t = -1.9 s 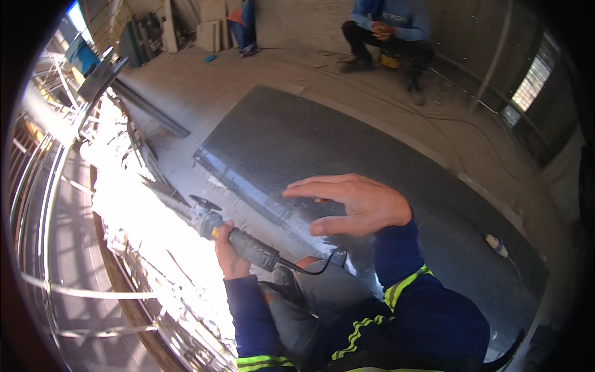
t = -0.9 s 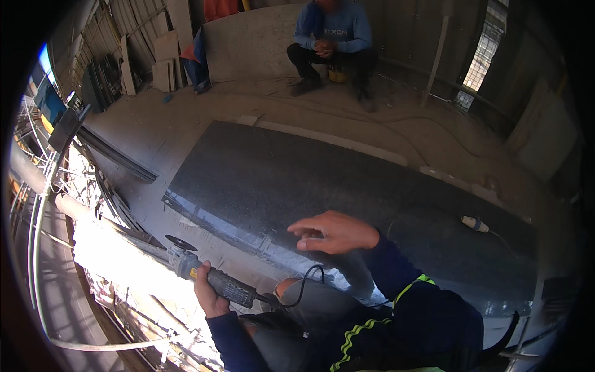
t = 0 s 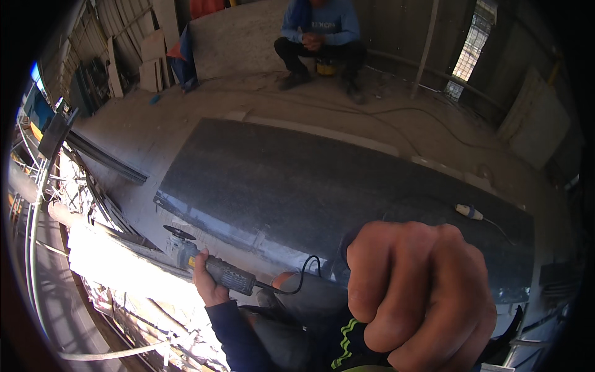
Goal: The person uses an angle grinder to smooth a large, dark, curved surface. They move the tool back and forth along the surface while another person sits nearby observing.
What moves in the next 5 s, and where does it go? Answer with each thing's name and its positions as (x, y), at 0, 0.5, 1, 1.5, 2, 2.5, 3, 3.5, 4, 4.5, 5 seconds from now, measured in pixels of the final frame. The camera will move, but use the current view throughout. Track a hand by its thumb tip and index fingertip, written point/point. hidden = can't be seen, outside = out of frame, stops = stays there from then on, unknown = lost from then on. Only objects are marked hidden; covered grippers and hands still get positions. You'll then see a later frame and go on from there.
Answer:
grey corded angle grinder: (210, 266) (206, 271) (205, 269) (189, 263) (211, 268) (205, 264) (200, 269) (212, 270) (218, 275) (223, 257) (227, 265)
left hand: (200, 255)/(204, 255) (201, 255)/(203, 255) (204, 256)/(207, 257) (204, 258)/(212, 257) (210, 252)/(204, 250) (169, 264)/(194, 249) (164, 269)/(185, 256) (177, 274)/(205, 268) (180, 279)/(204, 277) unknown
right hand: outside (412, 317)/(406, 298) outside (266, 327)/(234, 305) (241, 299)/(236, 266) (243, 291)/(236, 263) (232, 297)/(228, 273) (247, 298)/(240, 271) (257, 301)/(247, 274) (253, 286)/(247, 260) (258, 293)/(251, 268)

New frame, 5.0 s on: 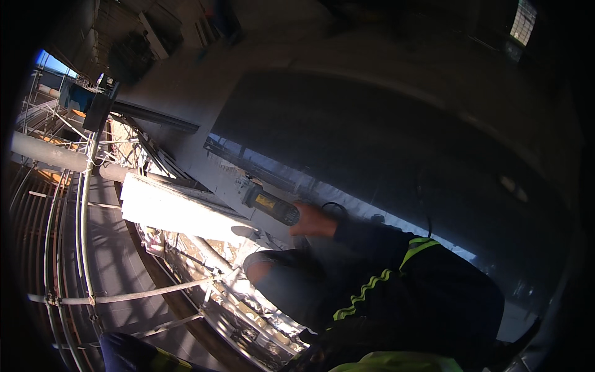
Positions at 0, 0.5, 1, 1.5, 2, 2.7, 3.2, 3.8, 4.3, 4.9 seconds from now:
grey corded angle grinder: (267, 202) (275, 204) (278, 198) (282, 207) (284, 213) (273, 192) (256, 183) stops
right hand: (291, 231)/(290, 207) (300, 231)/(298, 208) (301, 229)/(300, 207) (305, 230)/(307, 208) (308, 233)/(309, 212) (293, 213)/(296, 195) (271, 202)/(277, 188) (267, 198)/(273, 183) (268, 197)/(274, 182) (265, 196)/(269, 177)

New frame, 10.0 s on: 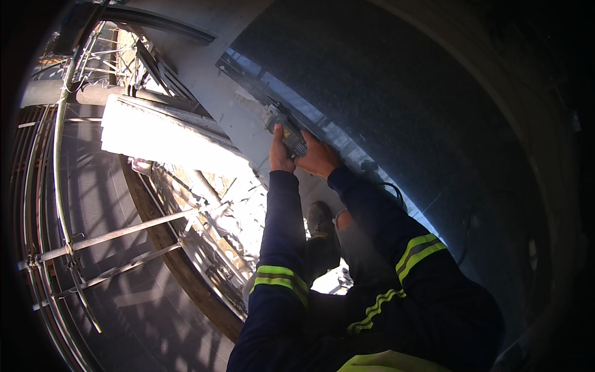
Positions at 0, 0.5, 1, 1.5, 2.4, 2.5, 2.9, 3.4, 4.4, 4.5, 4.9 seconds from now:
left hand: (276, 125)/(289, 125) (274, 124)/(287, 125) (290, 143)/(289, 119) (291, 147)/(294, 124) (292, 151)/(295, 127) (293, 151)/(296, 128) (293, 151)/(296, 129) (288, 147)/(292, 123) (292, 157)/(297, 132) (292, 157)/(298, 132) (293, 150)/(296, 128)

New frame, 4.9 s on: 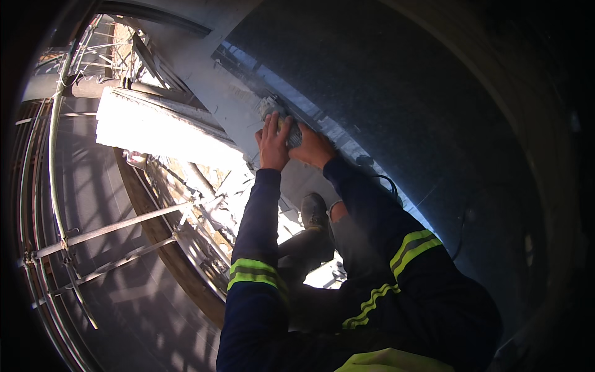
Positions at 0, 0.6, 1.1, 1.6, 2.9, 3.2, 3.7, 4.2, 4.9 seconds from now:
left hand: (286, 140)/(290, 118) (288, 143)/(292, 119) (289, 145)/(294, 121) (292, 146)/(296, 123) (293, 149)/(297, 125) (292, 149)/(298, 125) (287, 145)/(292, 122) (292, 146)/(296, 123) (291, 148)/(300, 126)
right hand: (294, 153)/(300, 123) (295, 155)/(304, 123) (299, 159)/(306, 127) (299, 159)/(306, 127) (301, 162)/(309, 127) (302, 164)/(310, 128) (296, 160)/(304, 126) (298, 161)/(305, 126) (303, 164)/(311, 128)

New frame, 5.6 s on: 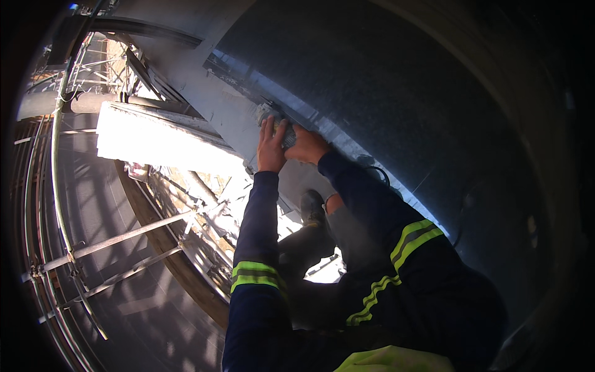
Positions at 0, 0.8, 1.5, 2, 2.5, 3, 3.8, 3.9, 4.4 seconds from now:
grey corded angle grinder: (275, 126) (280, 129) (281, 129) (280, 128) (284, 132) (278, 129) (219, 182) (221, 192) (222, 198)
left hand: (283, 143)/(286, 121) (285, 148)/(290, 124) (284, 147)/(290, 124) (285, 148)/(290, 124) (289, 150)/(295, 126) (287, 146)/(285, 125) (242, 187)/(238, 175) (243, 195)/(239, 183) (244, 202)/(241, 189)
right hand: (291, 155)/(297, 127) (295, 161)/(301, 129) (294, 160)/(300, 128) (296, 159)/(303, 126) (297, 163)/(303, 130) (289, 158)/(294, 130) (270, 201)/(253, 177) (269, 206)/(253, 185) (270, 215)/(255, 195)

